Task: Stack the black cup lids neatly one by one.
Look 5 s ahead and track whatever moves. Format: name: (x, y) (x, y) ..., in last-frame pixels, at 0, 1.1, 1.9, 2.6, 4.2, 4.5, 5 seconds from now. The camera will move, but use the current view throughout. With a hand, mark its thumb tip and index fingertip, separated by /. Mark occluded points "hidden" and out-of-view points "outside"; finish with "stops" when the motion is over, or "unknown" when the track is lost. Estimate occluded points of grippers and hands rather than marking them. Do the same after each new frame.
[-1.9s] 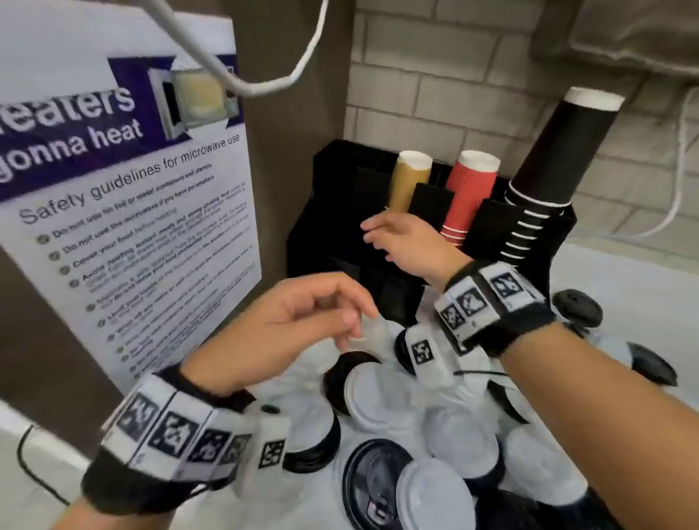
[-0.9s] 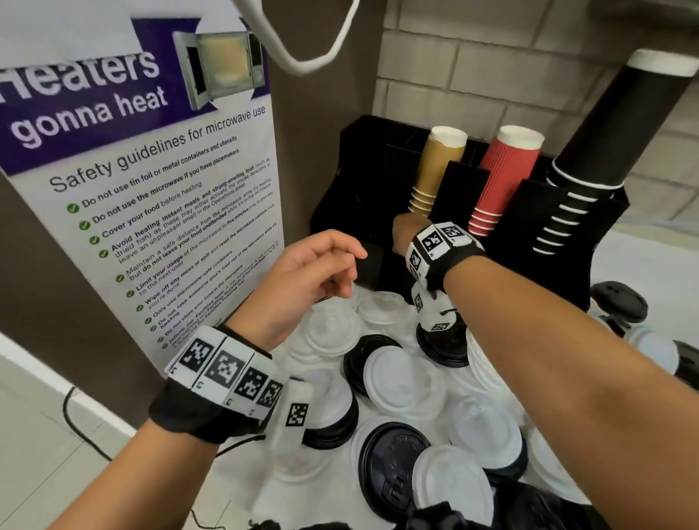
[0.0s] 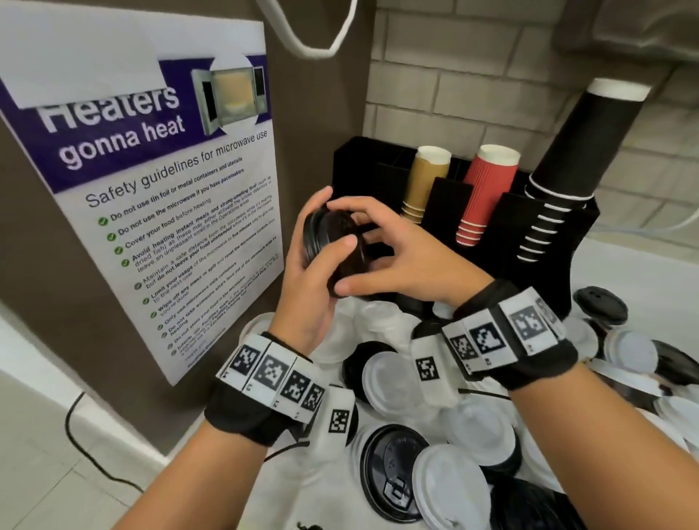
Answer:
stack of black cup lids: (333, 249) (301, 227) (297, 244) (345, 265) (315, 165) (326, 194) (372, 257)
black cup lid: hidden (304, 297) (309, 293) (357, 266) hidden hidden hidden
black cup lid: hidden (245, 433) hidden hidden (246, 372) (342, 272) (394, 263)
left hand: (355, 238)/(335, 191) (316, 217)/(312, 164) (320, 227)/(310, 172) (354, 216)/(340, 202) (351, 145)/(348, 105) (348, 176)/(340, 161) (378, 217)/(384, 211)
right hand: (337, 284)/(327, 206) (306, 308)/(315, 276) (297, 294)/(307, 266) (354, 271)/(345, 224) (276, 358)/(261, 339) (337, 271)/(330, 243) (388, 273)/(387, 215)

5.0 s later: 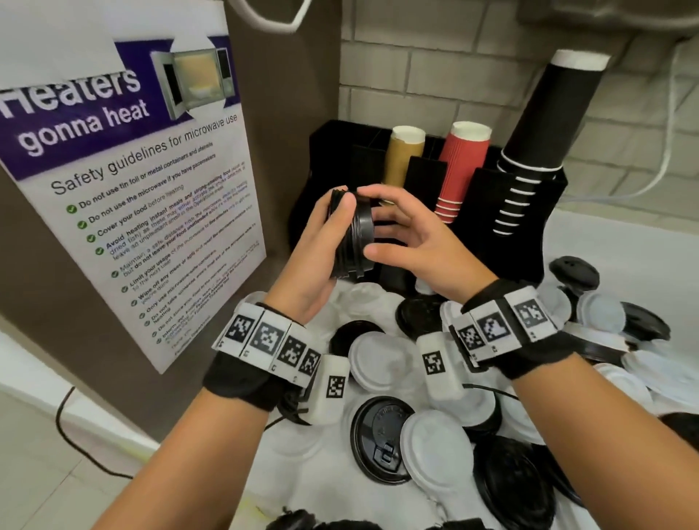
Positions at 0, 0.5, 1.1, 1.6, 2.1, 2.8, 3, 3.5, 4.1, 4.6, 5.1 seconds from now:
stack of black cup lids: (348, 235) (309, 219) (277, 198) (279, 191) (283, 188) (278, 183) (278, 190) (337, 242) (369, 242) (337, 218) (340, 235)
black cup lid: (308, 404) (308, 404) (308, 404) (326, 378) (328, 388) (312, 323) (303, 295) (362, 240) hidden hidden hidden
black cup lid: (352, 337) (352, 337) (352, 337) (352, 337) (352, 337) (352, 337) (352, 337) (352, 337) (352, 337) (369, 340) (393, 243)
white cup lid: hidden hidden hidden hidden (320, 378) (286, 294) (283, 291) hidden hidden hidden hidden
left hand: (350, 195)/(358, 190) (334, 196)/(317, 180) (300, 176)/(286, 158) (301, 167)/(287, 151) (305, 163)/(291, 147) (301, 160)/(285, 142) (303, 171)/(282, 149) (352, 205)/(349, 204) (388, 210)/(385, 201) (360, 200)/(343, 182) (359, 209)/(342, 194)
right hand: (365, 250)/(360, 193) (345, 277)/(331, 266) (333, 408)/(288, 388) (324, 380)/(284, 344) (350, 382)/(288, 368) (319, 348)/(311, 310) (323, 314)/(335, 292) (351, 264)/(356, 212) (376, 257)/(381, 207) (372, 365)/(360, 309) (388, 252)/(392, 215)

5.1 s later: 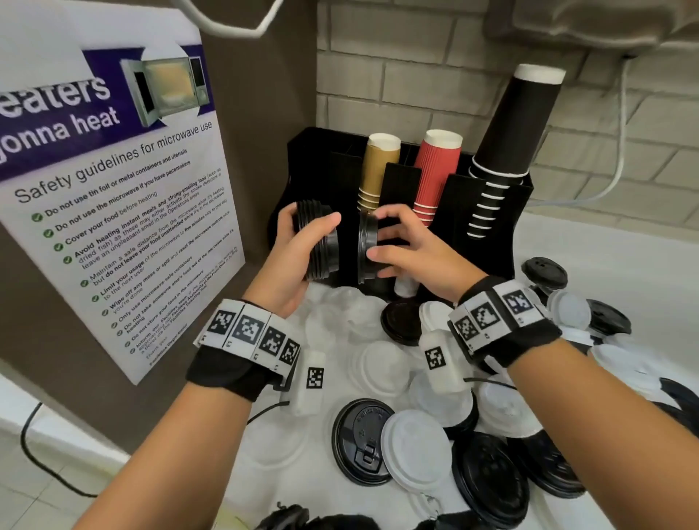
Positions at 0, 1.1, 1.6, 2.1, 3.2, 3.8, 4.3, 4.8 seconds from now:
stack of black cup lids: (318, 240) (329, 231) (323, 230) (336, 247) (348, 241) (355, 247) (409, 267) (439, 278)
black cup lid: (364, 440) (364, 440) (347, 389) (376, 255) hidden hidden hidden hidden
black cup lid: (402, 322) (402, 322) (402, 322) (402, 322) (397, 325) (399, 267) hidden hidden
left hand: (335, 215)/(319, 200) (345, 213)/(330, 198) (338, 210)/(322, 194) (351, 225)/(341, 210) (366, 226)/(352, 207) (369, 229)/(360, 213) (428, 246)/(423, 221) (461, 263)/(452, 235)
right hand: (365, 256)/(368, 220) (366, 435)/(353, 372) (350, 421)/(328, 346) (374, 259)/(373, 222) (415, 343)/(379, 303) (391, 274)/(399, 233) (429, 279)/(429, 231) (460, 293)/(464, 241)

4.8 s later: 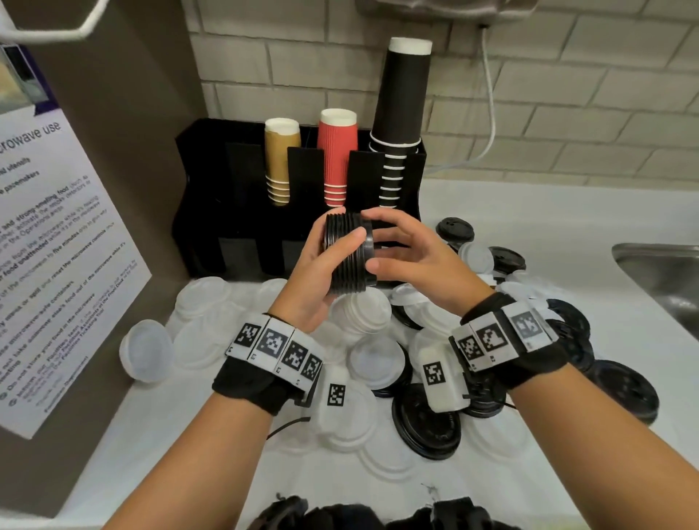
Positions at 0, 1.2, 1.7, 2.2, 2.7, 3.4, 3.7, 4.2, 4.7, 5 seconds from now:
stack of black cup lids: (348, 251) (261, 252) (277, 259) (293, 260) (312, 259) (342, 262) (346, 267) (314, 254) (313, 236) (333, 245)
black cup lid: (395, 381) (395, 381) (382, 369) (377, 356) (349, 258) hidden hidden hidden hidden hidden
black cup lid: (426, 422) (426, 422) (426, 422) (426, 422) (426, 422) (426, 422) (426, 422) (426, 422) (419, 423) (389, 313)
left hand: (363, 234)/(355, 208) (273, 234)/(257, 216) (291, 239)/(273, 224) (307, 247)/(296, 229) (327, 240)/(315, 226) (352, 242)/(340, 220) (362, 253)/(348, 227) (334, 239)/(312, 221) (332, 219)/(312, 203) (350, 226)/(338, 211)
right hand: (368, 262)/(364, 212) (382, 388)/(339, 340) (372, 369)/(359, 331) (381, 373)/(350, 331) (353, 266)/(350, 224) (363, 267)/(358, 220) (367, 271)/(359, 222) (386, 390)/(355, 327) (437, 447)/(383, 385) (390, 330)/(377, 286)

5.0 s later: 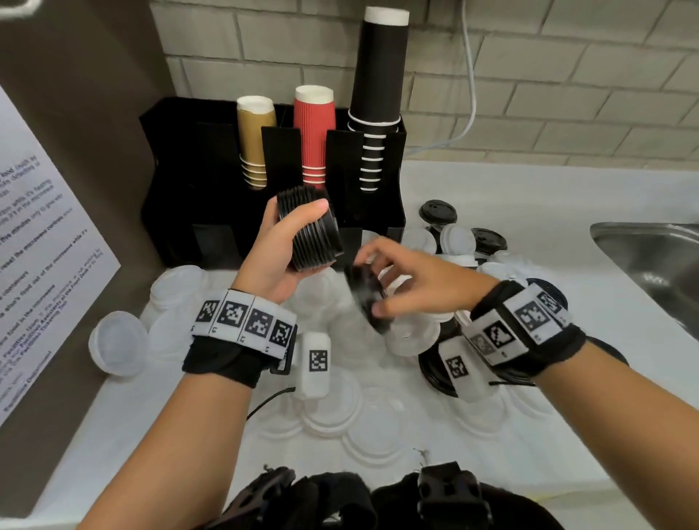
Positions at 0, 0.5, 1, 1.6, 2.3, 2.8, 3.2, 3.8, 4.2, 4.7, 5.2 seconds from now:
stack of black cup lids: (309, 227) (344, 245) (346, 247) (312, 230) (303, 227) (299, 216) (273, 218) (213, 196) (207, 201) (284, 230) (262, 224)
black cup lid: (368, 296) (374, 244) hidden hidden hidden hidden hidden hidden hidden hidden hidden
white cup lid: (424, 301) (424, 301) (424, 301) (424, 301) (383, 324) (397, 314) (380, 311) (301, 269) hidden hidden hidden
left hand: (325, 207)/(314, 192) (362, 234)/(345, 210) (361, 234)/(350, 213) (325, 216)/(313, 203) (315, 214)/(310, 202) (314, 200)/(301, 191) (293, 201)/(279, 192) (221, 175)/(214, 173) (215, 180)/(210, 178) (295, 214)/(287, 207) (273, 206)/(266, 203)
right hand: (370, 313)/(356, 269) (376, 245)/(372, 205) (371, 247)/(362, 203) (398, 209)/(384, 209) (427, 340)/(405, 337) (407, 350)/(376, 314) (378, 338)/(365, 315) (323, 254)/(303, 245) (279, 300)/(265, 263) (403, 304)/(409, 275) (410, 302)/(382, 265)

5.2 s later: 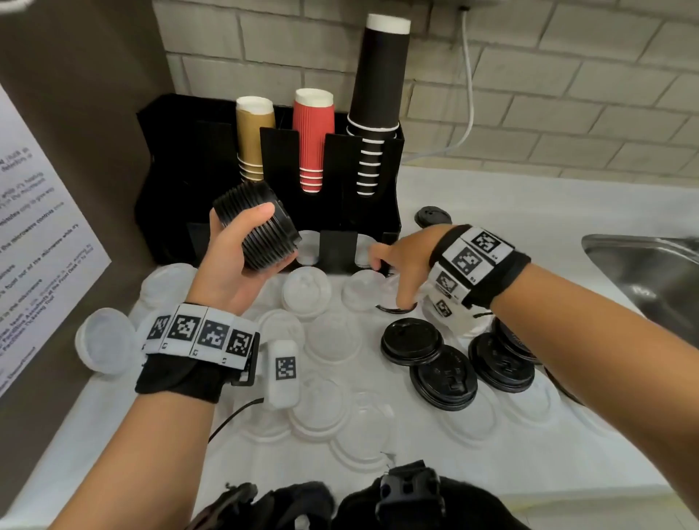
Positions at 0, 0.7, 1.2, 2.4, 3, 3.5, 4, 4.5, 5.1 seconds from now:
stack of black cup lids: (257, 224) (265, 227) (305, 242) (352, 257) (365, 248) (355, 240) (368, 253) (379, 268) (377, 261)
black cup lid: (395, 306) (400, 297) (399, 242) (385, 234) hidden hidden hidden hidden hidden
black cup lid: (412, 341) (412, 341) (412, 341) (412, 341) (412, 341) (401, 340) (424, 206) (393, 243) hidden
left hand: (269, 207)/(262, 203) (277, 211)/(271, 207) (317, 225)/(312, 222) (358, 240)/(365, 232) (359, 229)/(340, 211) (343, 217)/(350, 210) (374, 258)/(368, 223) (393, 278)/(385, 226) (382, 257)/(368, 211)
right hand: (403, 307)/(376, 269) (388, 313)/(388, 279) (397, 256)/(386, 216) (372, 258)/(358, 210) (382, 235)/(374, 209) (396, 364)/(399, 321) (428, 212)/(421, 186) (392, 249)/(376, 216) (388, 243)/(370, 211)

